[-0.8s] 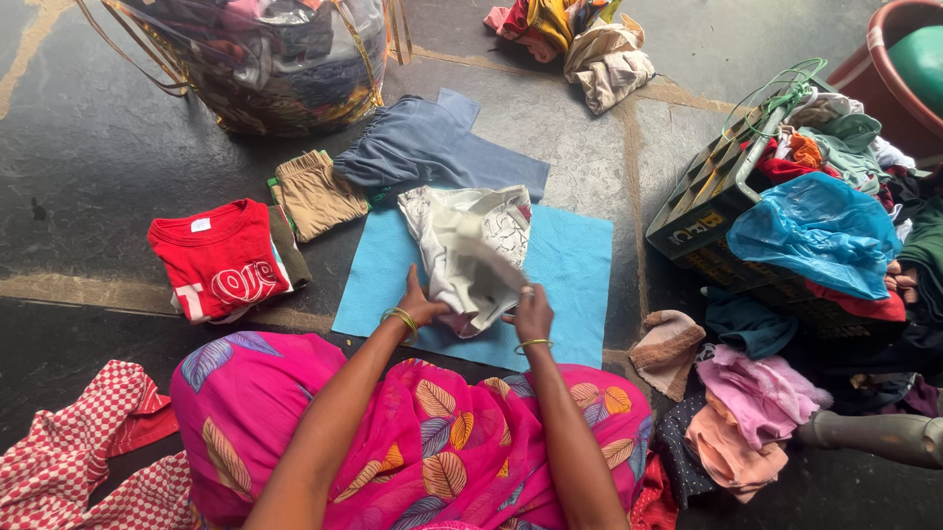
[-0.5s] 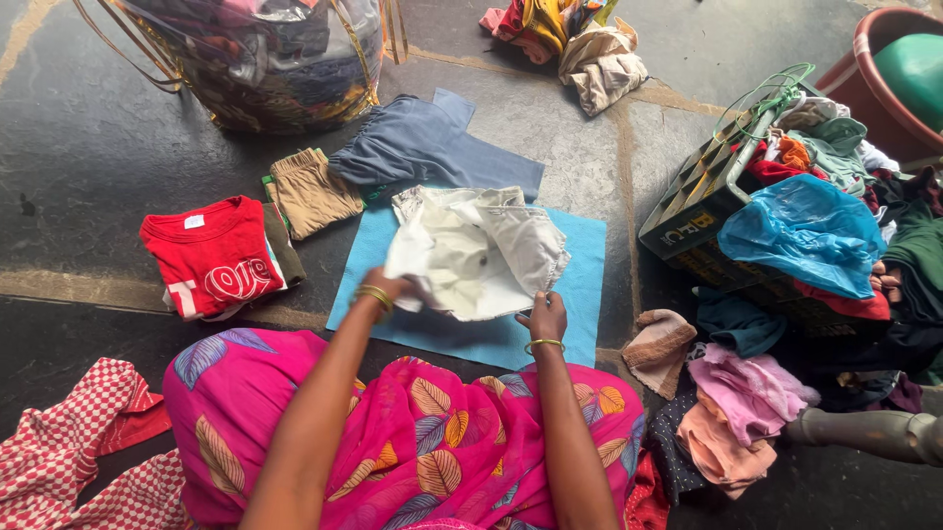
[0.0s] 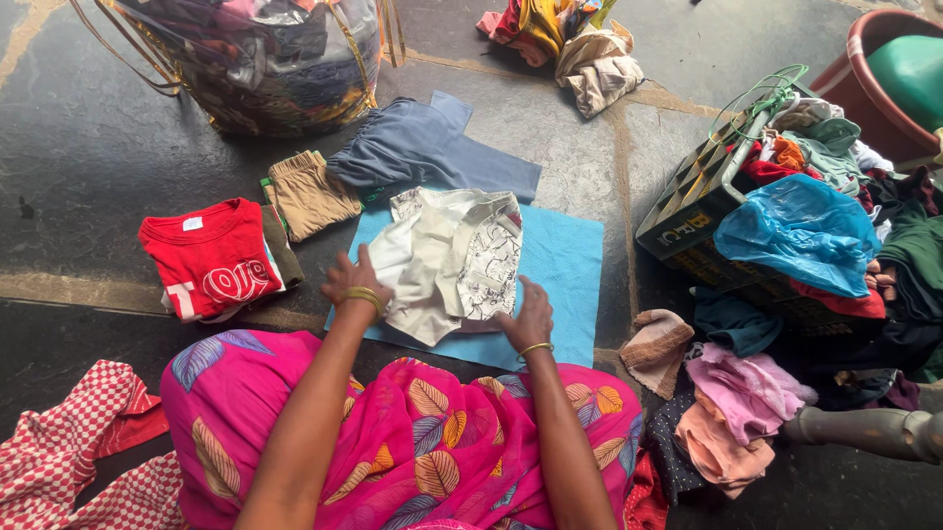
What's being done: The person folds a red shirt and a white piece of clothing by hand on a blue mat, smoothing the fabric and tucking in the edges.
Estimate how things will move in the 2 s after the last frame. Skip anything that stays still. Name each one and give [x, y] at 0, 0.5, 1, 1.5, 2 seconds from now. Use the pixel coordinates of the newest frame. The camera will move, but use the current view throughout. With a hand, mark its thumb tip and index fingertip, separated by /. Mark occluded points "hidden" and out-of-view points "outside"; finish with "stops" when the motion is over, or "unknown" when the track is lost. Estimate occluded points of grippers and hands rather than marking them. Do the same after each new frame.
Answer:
left hand: [381, 290]/[358, 244] [439, 318]/[438, 298] [449, 330]/[442, 313] [452, 329]/[451, 314] [455, 309]/[449, 303]
right hand: [499, 315]/[523, 281] [446, 301]/[446, 278] [465, 286]/[468, 285] [467, 319]/[472, 317] [474, 306]/[473, 305]

